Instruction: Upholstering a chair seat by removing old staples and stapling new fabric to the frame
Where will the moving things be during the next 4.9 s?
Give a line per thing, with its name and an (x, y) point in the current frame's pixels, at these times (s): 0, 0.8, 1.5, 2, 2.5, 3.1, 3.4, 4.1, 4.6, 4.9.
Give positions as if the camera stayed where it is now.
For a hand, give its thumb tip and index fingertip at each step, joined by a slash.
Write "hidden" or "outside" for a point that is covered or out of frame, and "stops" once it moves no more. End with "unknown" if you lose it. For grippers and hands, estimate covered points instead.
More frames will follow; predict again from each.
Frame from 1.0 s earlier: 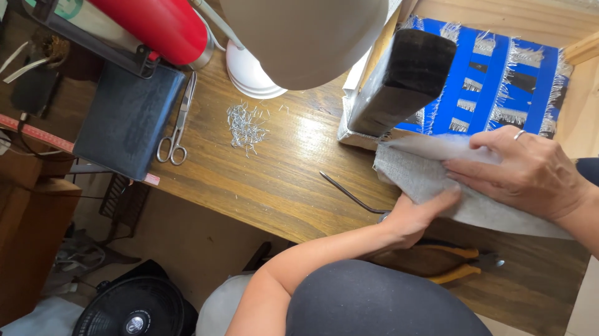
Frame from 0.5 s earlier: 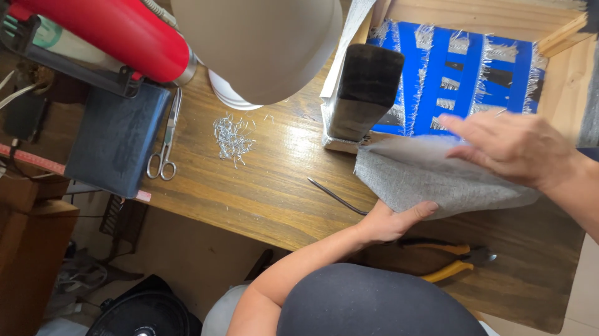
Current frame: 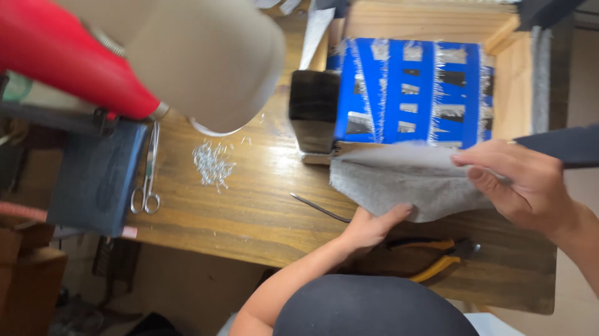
wooden chair with dark legs and blue webbing: (416, 93) (416, 93) (416, 93) (416, 93) (416, 93) (416, 93) (416, 93) (414, 86) (417, 87) (441, 88)
gray upholstery fabric: (412, 187) (438, 196) (429, 189) (439, 192) (427, 203) (416, 210) (414, 202) (419, 183) (408, 183) (397, 171)
left hand: (406, 206)/(407, 193) (447, 173)/(494, 148) (525, 162)/(497, 144) (450, 171)/(436, 149) (474, 203)/(496, 194) (464, 226)/(507, 188) (466, 186)/(492, 178) (422, 160)/(417, 142) (419, 156)/(407, 135) (416, 150)/(403, 126)
right hand: (474, 173)/(459, 163) (480, 196)/(479, 196) (464, 199)/(467, 205) (456, 191)/(455, 189) (454, 199)/(445, 202) (444, 214)/(434, 238) (441, 205)/(431, 233) (451, 248)/(459, 239) outside (578, 210)/outside

